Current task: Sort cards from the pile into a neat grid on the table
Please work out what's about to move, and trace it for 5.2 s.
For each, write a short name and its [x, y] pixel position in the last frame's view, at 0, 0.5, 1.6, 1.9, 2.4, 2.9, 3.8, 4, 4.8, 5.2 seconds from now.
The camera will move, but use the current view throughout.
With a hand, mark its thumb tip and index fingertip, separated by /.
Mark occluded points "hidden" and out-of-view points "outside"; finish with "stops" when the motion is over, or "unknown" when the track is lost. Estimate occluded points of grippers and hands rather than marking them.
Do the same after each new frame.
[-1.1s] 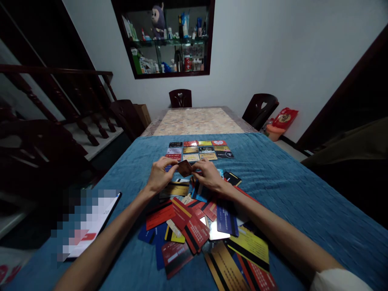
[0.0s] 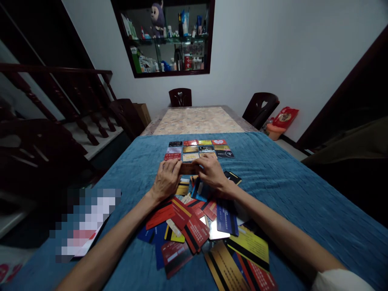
gold-brown card: [189, 168] [186, 167] [190, 151] [190, 146] [190, 146] [191, 146] [190, 146] [190, 146] [190, 147] [193, 147]
left hand: [180, 173]/[183, 162] [178, 173]/[182, 161] [184, 160]/[186, 150] [183, 153]/[186, 148] [184, 151]/[186, 148] [185, 151]/[186, 150] [184, 152]/[187, 148] [184, 152]/[188, 147] [185, 152]/[187, 148] [187, 155]/[190, 151]
right hand: [196, 167]/[191, 166] [193, 175]/[188, 161] [198, 160]/[194, 151] [198, 153]/[196, 148] [197, 152]/[196, 148] [197, 151]/[196, 149] [197, 151]/[194, 148] [196, 150]/[190, 147] [197, 151]/[191, 146] [203, 151]/[198, 146]

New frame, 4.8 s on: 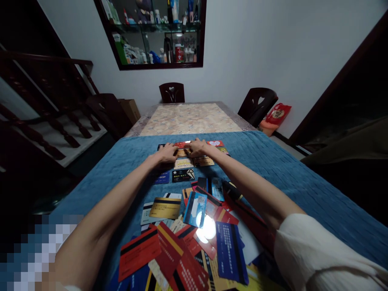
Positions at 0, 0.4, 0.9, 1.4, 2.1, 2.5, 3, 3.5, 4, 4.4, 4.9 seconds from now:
light blue card with dark back: [204, 184] [204, 184] [200, 184] [197, 183] [195, 182] [194, 181] [193, 183] [195, 194] [195, 186] [196, 182] [198, 181]
left hand: [176, 157]/[179, 152] [179, 163]/[182, 157] [202, 206]/[193, 200] [204, 219]/[194, 209] [204, 218]/[195, 207] [202, 222]/[195, 208] [196, 216]/[193, 212] [185, 199]/[187, 210] [192, 197]/[195, 199] [190, 188]/[194, 190] [193, 189]/[192, 190]
right hand: [191, 156]/[184, 150] [198, 156]/[191, 150] [205, 188]/[196, 183] [204, 205]/[194, 199] [207, 210]/[197, 202] [208, 215]/[198, 204] [204, 208]/[198, 207] [202, 194]/[195, 193] [201, 193]/[194, 191] [205, 190]/[200, 182] [206, 183]/[203, 185]

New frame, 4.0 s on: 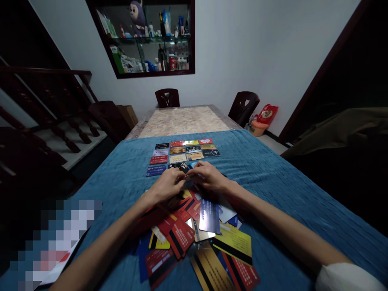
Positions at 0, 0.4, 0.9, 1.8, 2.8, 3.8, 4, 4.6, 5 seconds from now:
light blue card with dark back: [187, 175] [188, 172] [189, 170] [190, 167] [211, 162] [213, 160] stops
left hand: [184, 181]/[187, 183] [182, 173]/[185, 175] [184, 174]/[183, 175] [183, 172]/[185, 166] [204, 169]/[206, 158] [208, 166]/[206, 162] stops
right hand: [191, 179]/[186, 177] [194, 175]/[190, 170] [195, 170]/[193, 172] [199, 173]/[193, 160] [217, 168]/[214, 157] [218, 166]/[215, 157] [219, 167]/[216, 157] [217, 165]/[217, 158] [217, 164]/[217, 159]

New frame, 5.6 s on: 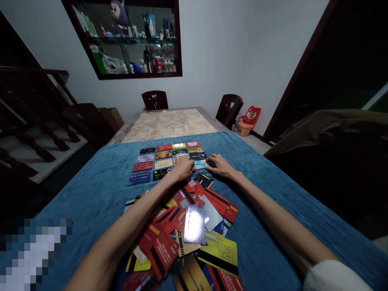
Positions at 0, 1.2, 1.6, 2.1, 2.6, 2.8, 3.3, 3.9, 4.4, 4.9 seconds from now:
bright blue card with black stripe: hidden [176, 175] [176, 178] [181, 183] [183, 191] [185, 193] [190, 198] [201, 206] [202, 207] [195, 198]
glossy navy card with white text: [195, 224] [195, 224] [195, 224] [197, 228] [202, 237] [208, 242] [223, 255] [240, 279] [243, 285] [243, 285]
red card with QR code: hidden hidden hidden [182, 203] [191, 211] [194, 214] [204, 221] [215, 236] stops
left hand: [195, 169]/[193, 168] [164, 188]/[174, 183] [159, 186]/[171, 182] [173, 189]/[182, 183] [178, 199]/[184, 190] [181, 202]/[185, 194] [188, 210]/[193, 198] [199, 221]/[200, 208] [194, 214]/[196, 212] [191, 204]/[194, 199]
right hand: [204, 168]/[206, 164] [178, 182]/[182, 177] [178, 186]/[179, 179] [181, 191]/[179, 183] [186, 198]/[182, 188] [187, 200]/[184, 189] [193, 199]/[191, 193] [204, 204]/[207, 200] [204, 203]/[208, 200] [205, 208]/[197, 196]

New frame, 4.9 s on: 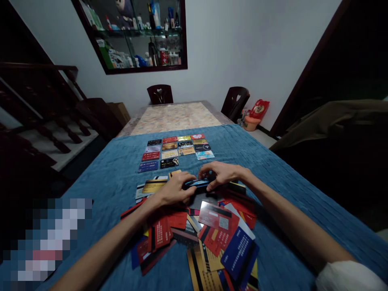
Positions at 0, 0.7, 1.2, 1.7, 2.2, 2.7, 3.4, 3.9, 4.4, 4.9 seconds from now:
bright blue card with black stripe: [199, 184] [198, 180] [198, 178] [197, 178] [191, 173] [190, 171] [190, 164] [190, 159] stops
left hand: [195, 188]/[198, 184] [191, 178]/[195, 181] [186, 182]/[196, 174] [186, 181]/[197, 174] [182, 175]/[190, 168] [182, 174]/[185, 165] [184, 171]/[186, 161] [184, 164]/[184, 160] stops
right hand: [208, 191]/[200, 182] [207, 183]/[210, 181] [207, 183]/[209, 181] [206, 183]/[207, 180] [204, 179]/[195, 166] [203, 174]/[197, 167] [199, 171]/[194, 159] [197, 164]/[193, 156] stops

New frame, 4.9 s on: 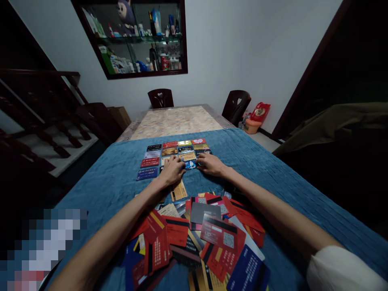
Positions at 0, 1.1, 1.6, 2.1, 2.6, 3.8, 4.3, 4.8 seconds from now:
tan card with black stripe: [178, 190] [180, 189] [181, 191] [182, 188] [183, 187] [185, 181] [186, 187] [189, 180]
left hand: [185, 170]/[185, 168] [182, 190]/[176, 192] [189, 193]/[178, 187] [187, 192]/[177, 184] [185, 194]/[178, 185] [172, 185]/[180, 187] [176, 189]/[179, 196] [182, 188]/[185, 193]
right hand: [198, 168]/[195, 164] [192, 174]/[187, 174] [187, 187]/[179, 185] [190, 191]/[183, 188] [187, 187]/[183, 185] [195, 178]/[191, 178] [196, 187]/[193, 185] [197, 177]/[197, 177]

